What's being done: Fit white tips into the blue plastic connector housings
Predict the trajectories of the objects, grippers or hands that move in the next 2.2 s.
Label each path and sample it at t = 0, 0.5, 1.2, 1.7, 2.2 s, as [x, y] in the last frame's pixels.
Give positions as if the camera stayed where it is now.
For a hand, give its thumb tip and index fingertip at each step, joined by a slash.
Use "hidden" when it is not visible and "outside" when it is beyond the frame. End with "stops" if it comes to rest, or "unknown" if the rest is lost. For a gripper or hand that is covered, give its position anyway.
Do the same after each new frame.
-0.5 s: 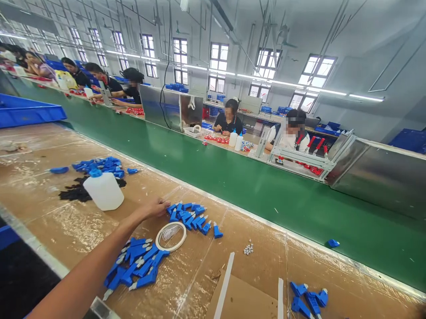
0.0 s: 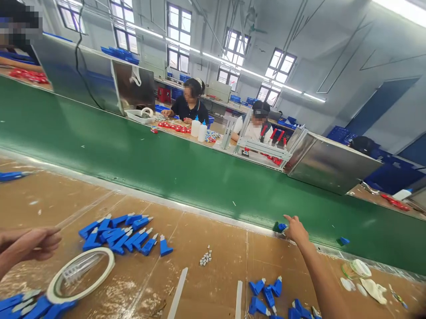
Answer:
blue plastic connector housing with white tip: [282, 228] [246, 245] outside outside outside
right hand: [282, 224]/[283, 220] [252, 248]/[248, 250] outside outside outside

